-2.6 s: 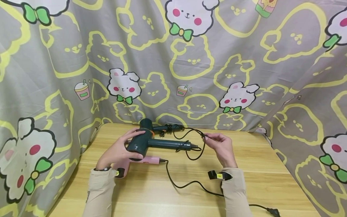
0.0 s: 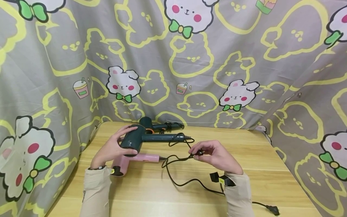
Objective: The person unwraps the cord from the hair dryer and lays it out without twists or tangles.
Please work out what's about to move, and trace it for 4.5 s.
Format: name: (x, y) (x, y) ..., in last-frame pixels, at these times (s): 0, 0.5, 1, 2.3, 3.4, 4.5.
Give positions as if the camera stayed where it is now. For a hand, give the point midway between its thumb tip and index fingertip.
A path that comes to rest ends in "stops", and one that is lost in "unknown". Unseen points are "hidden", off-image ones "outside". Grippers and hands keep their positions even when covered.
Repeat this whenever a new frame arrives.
right hand: (193, 157) (197, 147) (199, 145) (204, 133) (190, 156) (204, 140)

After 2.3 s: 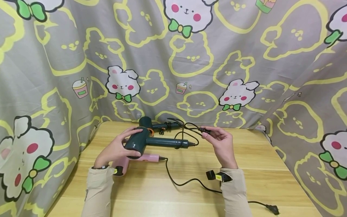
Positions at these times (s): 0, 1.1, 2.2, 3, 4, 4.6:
glossy dark teal hair dryer with cord: (144, 141) (141, 138) (139, 137) (133, 137) (113, 158) (122, 188)
left hand: (140, 142) (137, 140) (133, 139) (127, 138) (107, 160) (115, 189)
right hand: (204, 132) (190, 155) (204, 140) (258, 131) (271, 146) (266, 172)

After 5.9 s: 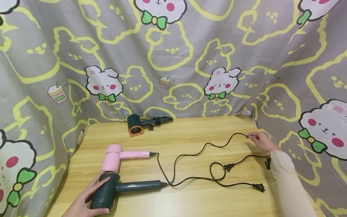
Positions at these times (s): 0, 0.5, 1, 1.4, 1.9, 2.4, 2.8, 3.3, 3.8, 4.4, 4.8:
glossy dark teal hair dryer with cord: (114, 189) (112, 186) (113, 185) (117, 182) (128, 183) stops
dark green hair dryer with copper ring and cord: (140, 124) (140, 124) (140, 124) (140, 124) (140, 124) (140, 124) (140, 124) (141, 124) (142, 125) (147, 126) (152, 123)
left hand: (109, 193) (107, 194) (110, 190) (116, 187) (121, 146) (125, 122) (125, 123) (129, 125) (132, 126) (138, 127) (142, 125)
right hand: (250, 137) (253, 147) (241, 139) (224, 135) (203, 123) (188, 116) (182, 119) (174, 116) (174, 117) (175, 121) (179, 119)

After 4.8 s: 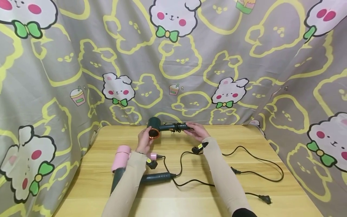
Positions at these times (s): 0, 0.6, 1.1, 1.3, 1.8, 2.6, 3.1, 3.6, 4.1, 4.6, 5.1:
dark green hair dryer with copper ring and cord: (160, 127) (166, 131) (167, 131) (167, 131) (163, 138) (158, 140) (157, 141) (157, 142) (163, 146) stops
left hand: (151, 128) (154, 132) (156, 133) (156, 133) (160, 136) (160, 142) (159, 143) (158, 144) (163, 148) stops
right hand: (187, 125) (195, 129) (200, 130) (201, 131) (198, 135) (192, 138) (192, 139) (199, 133) (186, 142) (193, 143) (194, 140)

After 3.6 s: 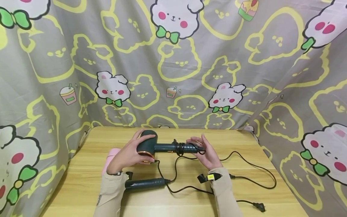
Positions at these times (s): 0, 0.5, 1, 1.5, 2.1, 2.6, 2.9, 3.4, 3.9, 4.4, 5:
dark green hair dryer with copper ring and cord: (155, 147) (160, 151) (161, 153) (161, 153) (154, 148) (149, 146) (148, 145) (147, 145) (146, 145) (148, 147) (149, 148)
left hand: (155, 149) (160, 153) (162, 155) (162, 154) (155, 149) (149, 147) (147, 146) (146, 146) (146, 146) (147, 148) (149, 149)
right hand: (197, 138) (183, 147) (190, 148) (192, 145) (188, 148) (184, 155) (183, 161) (183, 166) (184, 165) (191, 156) (195, 147)

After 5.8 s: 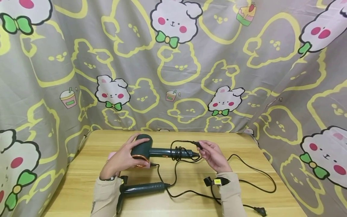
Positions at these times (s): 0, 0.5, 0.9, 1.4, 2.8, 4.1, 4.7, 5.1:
right hand: (200, 144) (199, 144) (198, 146) (191, 158) (182, 177) (198, 147) (201, 141) (199, 142)

